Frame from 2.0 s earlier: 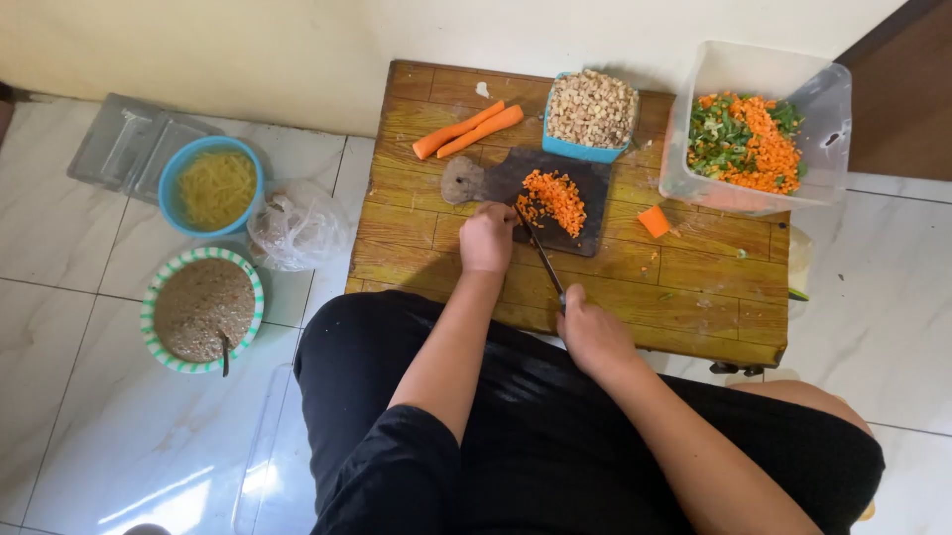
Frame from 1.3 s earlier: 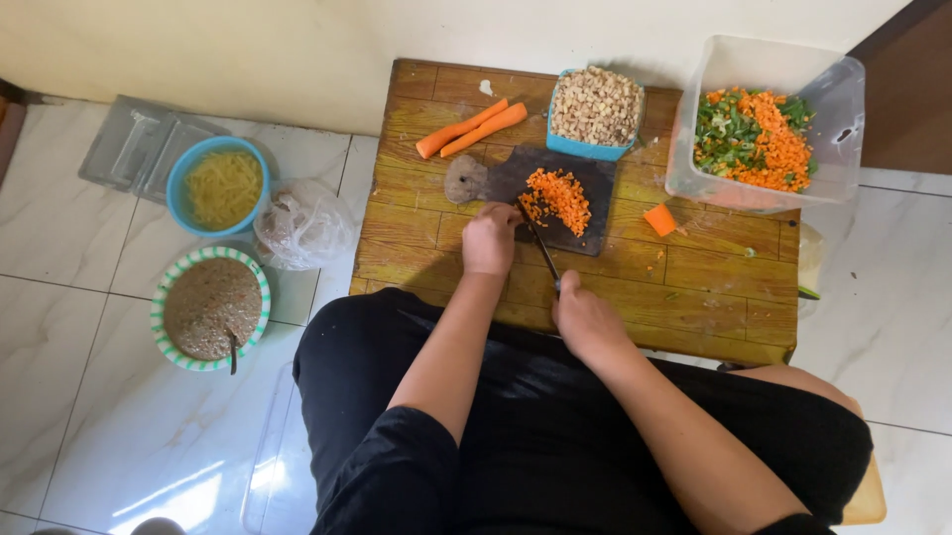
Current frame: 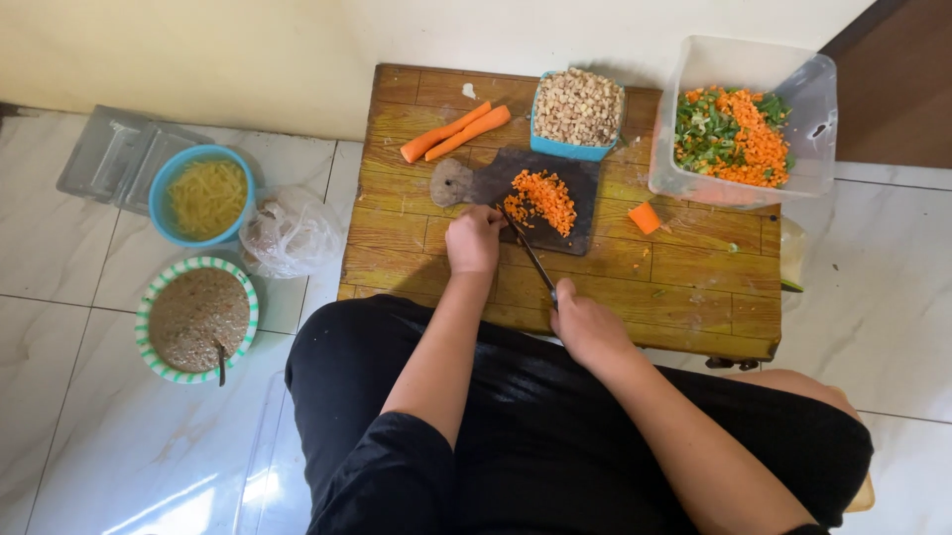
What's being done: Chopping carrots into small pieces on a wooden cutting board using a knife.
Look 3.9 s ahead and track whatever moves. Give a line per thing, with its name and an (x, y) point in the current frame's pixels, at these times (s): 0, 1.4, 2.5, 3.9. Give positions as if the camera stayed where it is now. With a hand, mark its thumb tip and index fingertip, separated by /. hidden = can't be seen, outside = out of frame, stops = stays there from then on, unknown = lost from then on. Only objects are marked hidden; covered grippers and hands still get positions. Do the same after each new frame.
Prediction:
right hand: (549, 317)/(563, 305) (547, 299)/(553, 285) (549, 306)/(560, 297) (546, 305)/(551, 297)

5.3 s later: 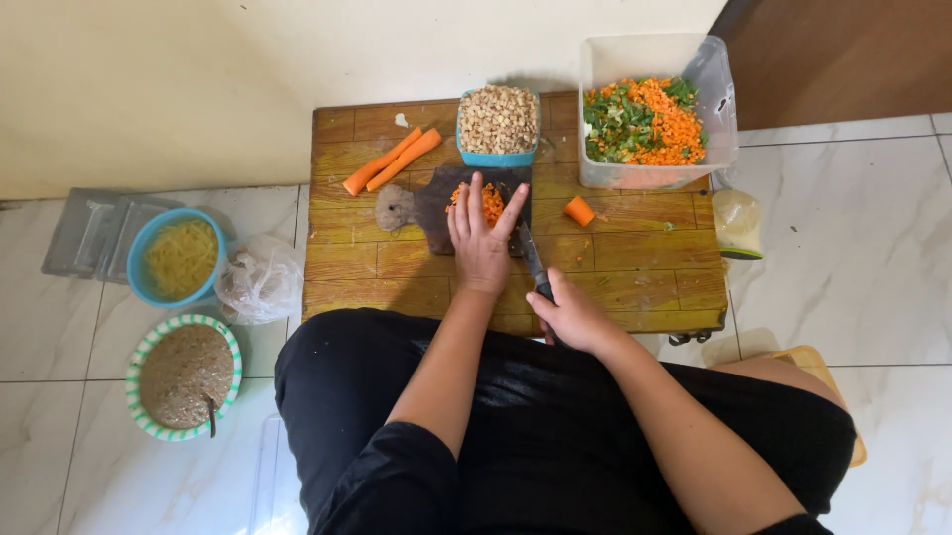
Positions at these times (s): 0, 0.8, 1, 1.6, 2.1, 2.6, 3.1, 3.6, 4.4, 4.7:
black-handled kitchen knife: (534, 260) (601, 214) (655, 207) (667, 201) (620, 199) (582, 207) (747, 165) (793, 160) (529, 262) (528, 258)
short carrot chunk: (579, 211) (579, 211) (579, 211) (571, 233) (421, 196) (415, 221) (490, 233) (571, 256) (480, 251) (469, 240)
dark wooden cutting board: (454, 208) (454, 208) (454, 208) (454, 208) (463, 214) (467, 215) (511, 232) (486, 239) stops
pile of diced carrot: (479, 202) (480, 201) (513, 225) stops
left hand: (498, 218)/(525, 188) (507, 224)/(503, 183) (553, 227)/(569, 198) (571, 246)/(571, 226) (430, 207)/(414, 197) (416, 232)/(407, 219) (485, 243)/(488, 193) (558, 263)/(577, 199) (494, 257)/(475, 229) (485, 248)/(464, 236)
right hand: (529, 295)/(538, 296) (591, 276)/(605, 267) (628, 267)/(642, 263) (638, 263)/(649, 257) (599, 261)/(611, 255) (569, 264)/(591, 246) (701, 222)/(713, 218) (727, 214)/(744, 206) (538, 298)/(550, 276) (534, 298)/(547, 276)

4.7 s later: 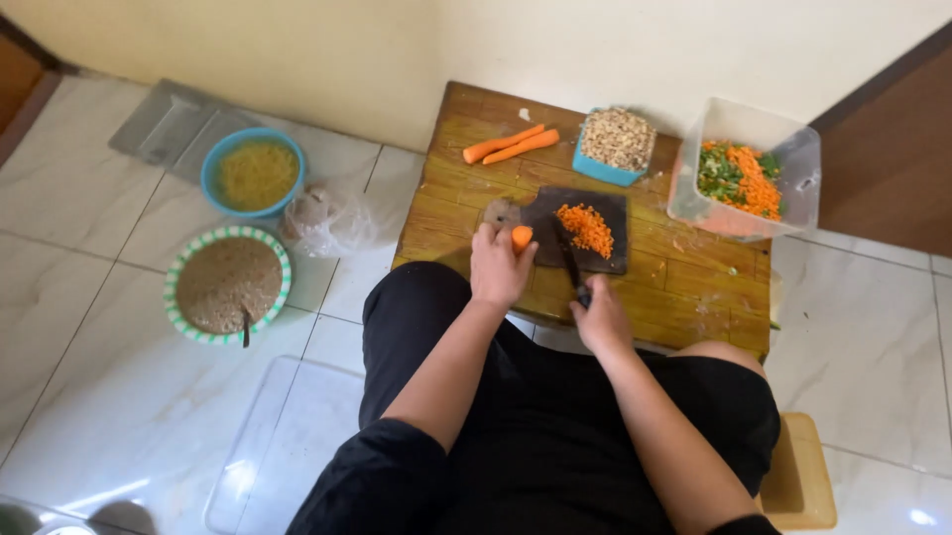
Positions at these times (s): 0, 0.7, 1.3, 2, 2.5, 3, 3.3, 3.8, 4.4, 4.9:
black-handled kitchen knife: (571, 265) (561, 259) (547, 272) (540, 264) (533, 277) (538, 277) (538, 273) (539, 282) (540, 270) (538, 271)
pile of diced carrot: (586, 229) (559, 228) (558, 239) stops
left hand: (533, 247)/(514, 232) (515, 252)/(510, 226) (532, 258)/(517, 230) (522, 245)/(513, 242) (518, 244)/(509, 245) (518, 241)/(510, 242) (518, 241)/(510, 243) (518, 243)/(531, 243) (520, 244)/(517, 240) (520, 244)/(517, 240)
right hand: (571, 304)/(586, 286) (570, 306)/(583, 286) (551, 318)/(568, 300) (551, 314)/(563, 307) (554, 335)/(563, 316) (547, 325)/(560, 310) stops

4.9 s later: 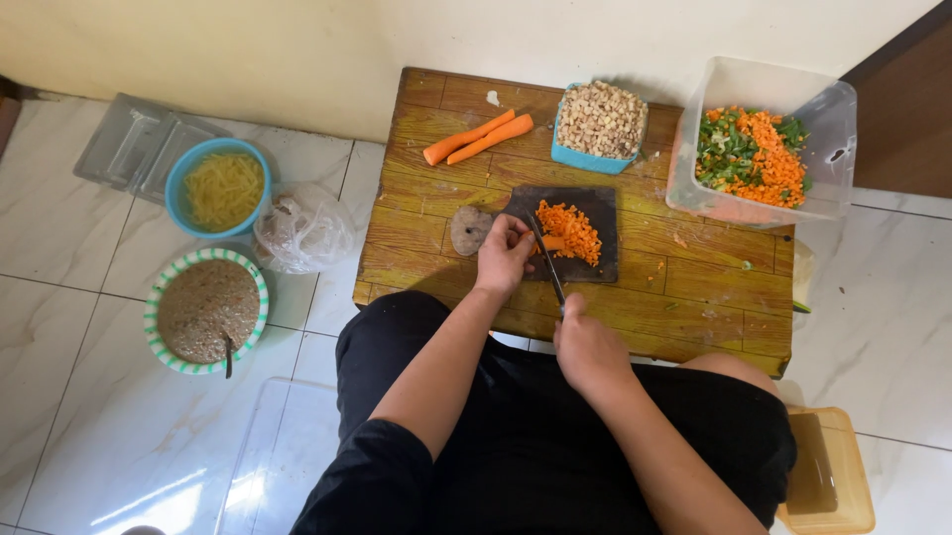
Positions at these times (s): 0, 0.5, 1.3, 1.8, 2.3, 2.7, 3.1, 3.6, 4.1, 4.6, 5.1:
black-handled kitchen knife: (550, 269) (545, 281) (546, 269) (545, 277) (543, 286) (546, 293) (546, 276) (543, 279) (545, 277) (544, 272) (543, 281)
right hand: (563, 320)/(575, 310) (565, 336)/(570, 316) (554, 324)/(567, 315) (562, 322)/(565, 314) (564, 342)/(568, 313) (554, 342)/(565, 331) (555, 332)/(567, 325) (562, 331)/(569, 313) (555, 322)/(566, 312) (554, 326)/(565, 319) (563, 338)/(568, 315)

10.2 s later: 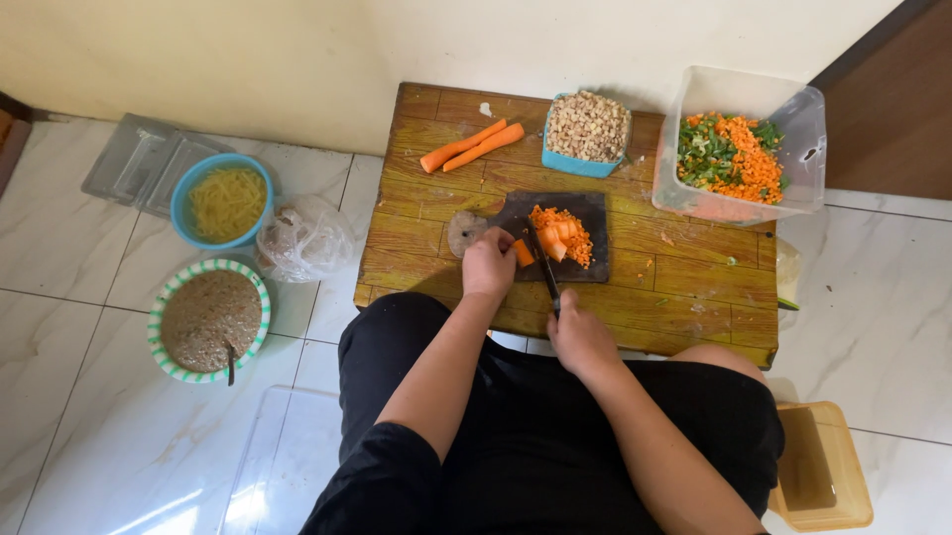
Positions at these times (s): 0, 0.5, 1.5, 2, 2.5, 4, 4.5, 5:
right hand: (551, 316)/(564, 307) (556, 324)/(565, 308) (551, 319)/(560, 313) (564, 337)/(558, 328) (546, 328)/(555, 325) (559, 334)/(552, 326) (541, 325)/(554, 318) (543, 327)/(560, 315)

